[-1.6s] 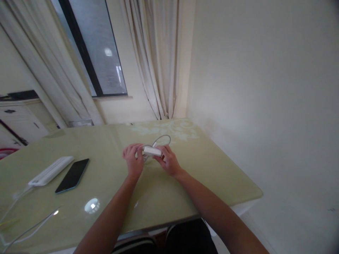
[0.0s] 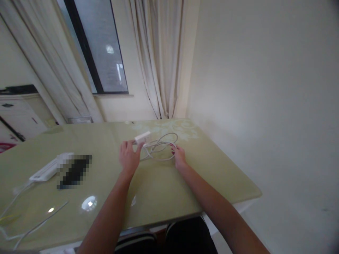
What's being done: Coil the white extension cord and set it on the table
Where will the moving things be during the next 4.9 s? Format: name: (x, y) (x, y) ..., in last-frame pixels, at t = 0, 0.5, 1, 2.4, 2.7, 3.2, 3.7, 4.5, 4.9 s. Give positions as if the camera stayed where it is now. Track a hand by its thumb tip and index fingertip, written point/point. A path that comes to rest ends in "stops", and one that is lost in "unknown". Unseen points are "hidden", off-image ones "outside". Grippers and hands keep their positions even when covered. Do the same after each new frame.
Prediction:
white extension cord: (157, 145) (156, 151) (156, 153) (164, 149) (158, 146) (152, 146) (158, 154) (161, 153) (158, 155)
left hand: (141, 144)/(135, 142) (126, 149)/(125, 146) (152, 154)/(150, 151) (163, 160)/(164, 152) (154, 153)/(154, 155) (137, 144)/(141, 151) (151, 152)/(152, 148) (161, 158)/(163, 155) (158, 153)/(160, 155)
right hand: (171, 147)/(169, 145) (180, 147)/(179, 143) (157, 161)/(159, 153) (202, 137)/(200, 145) (196, 137)/(195, 145) (183, 138)/(182, 139) (183, 137)/(182, 140) (165, 150)/(167, 151) (182, 137)/(180, 142)

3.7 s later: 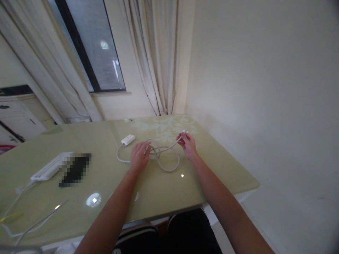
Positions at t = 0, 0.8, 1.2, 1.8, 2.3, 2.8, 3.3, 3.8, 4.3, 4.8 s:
white extension cord: (157, 150) (160, 149) (157, 151) (157, 153) (158, 150) (157, 151) (160, 149) (168, 147) (165, 146) (163, 146)
left hand: (151, 148)/(151, 144) (160, 155)/(163, 151) (157, 149)/(159, 151) (157, 149)/(160, 148) (162, 155)/(161, 141) (163, 156)/(159, 143) (137, 145)/(127, 134) (162, 164)/(167, 152) (158, 158)/(156, 150) (147, 154)/(146, 157)
right hand: (182, 133)/(180, 135) (164, 146)/(167, 147) (181, 132)/(179, 138) (163, 143)/(163, 147) (166, 145)/(165, 144) (160, 152)/(158, 146) (178, 138)/(179, 135) (187, 136)/(186, 134) (183, 135)/(182, 134) (181, 137)/(180, 134)

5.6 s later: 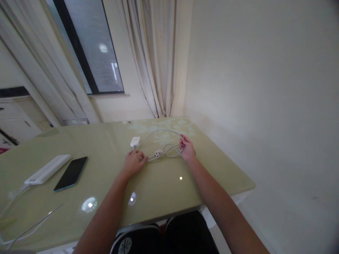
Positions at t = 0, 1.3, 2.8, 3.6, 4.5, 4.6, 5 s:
white extension cord: (162, 150) (162, 149) (157, 144) (159, 146) (164, 148) stops
left hand: (146, 157)/(143, 159) (136, 144)/(139, 147) (150, 146)/(149, 145) (152, 149)/(154, 146) (161, 152)/(156, 147) (160, 152)/(153, 151) (154, 153)/(147, 154)
right hand: (181, 138)/(181, 136) (183, 138)/(181, 137) (173, 141)/(174, 142) (174, 145)/(169, 139) (168, 146)/(169, 146) (168, 147)/(169, 146) (187, 139)/(187, 140)

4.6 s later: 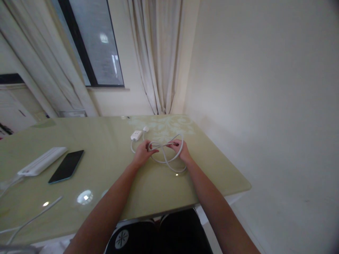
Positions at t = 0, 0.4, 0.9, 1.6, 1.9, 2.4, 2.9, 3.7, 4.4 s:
white extension cord: (163, 146) (163, 148) (165, 150) (167, 151) (166, 149) (165, 153) (163, 153) (162, 151) (160, 151)
left hand: (158, 149)/(151, 147) (152, 150)/(145, 150) (156, 149)/(149, 148) (151, 145)/(147, 149) (150, 142)/(148, 141) (150, 144)/(147, 149) (143, 139)/(143, 146) (139, 141)/(135, 145) (135, 137)/(135, 138)
right hand: (167, 144)/(167, 144) (186, 138)/(186, 138) (165, 150)/(166, 140) (174, 138)/(180, 146) (177, 136)/(184, 145) (175, 140)/(180, 150) (164, 147)/(173, 153) (183, 133)/(186, 145) (207, 131)/(202, 141)

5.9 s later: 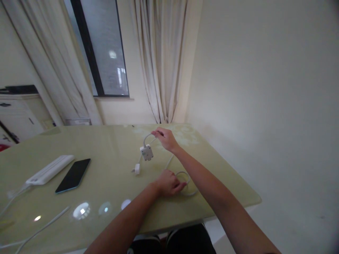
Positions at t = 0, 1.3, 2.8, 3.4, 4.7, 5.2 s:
white extension cord: (162, 161) (163, 156) (178, 136) (159, 122) (178, 127) (188, 130)
left hand: (185, 184)/(173, 190) (143, 141)/(140, 155) (183, 147)/(180, 142) (147, 124)/(144, 130) (143, 139)/(139, 145) (139, 143)/(137, 146)
right hand: (152, 130)/(156, 137) (183, 182)/(179, 181) (191, 105)/(188, 117) (204, 109)/(200, 117) (218, 107)/(209, 109) (227, 105)/(215, 106)

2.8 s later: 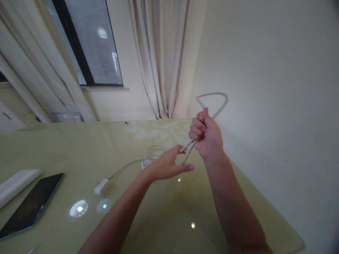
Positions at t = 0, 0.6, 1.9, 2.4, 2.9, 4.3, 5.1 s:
white extension cord: (183, 149) (155, 124) (183, 133) (197, 138) (182, 148) (149, 145) (154, 144)
left hand: (189, 164)/(185, 154) (138, 127)/(134, 136) (135, 144)/(130, 153) (131, 148)/(130, 150) (184, 162)/(189, 156) (143, 123)/(145, 124) (142, 123)/(140, 114)
right hand: (206, 101)/(201, 120) (222, 105)/(215, 117) (259, 107)/(241, 110) (293, 106)/(264, 106) (251, 98)/(221, 114) (157, 141)/(155, 138) (176, 142)/(179, 146)

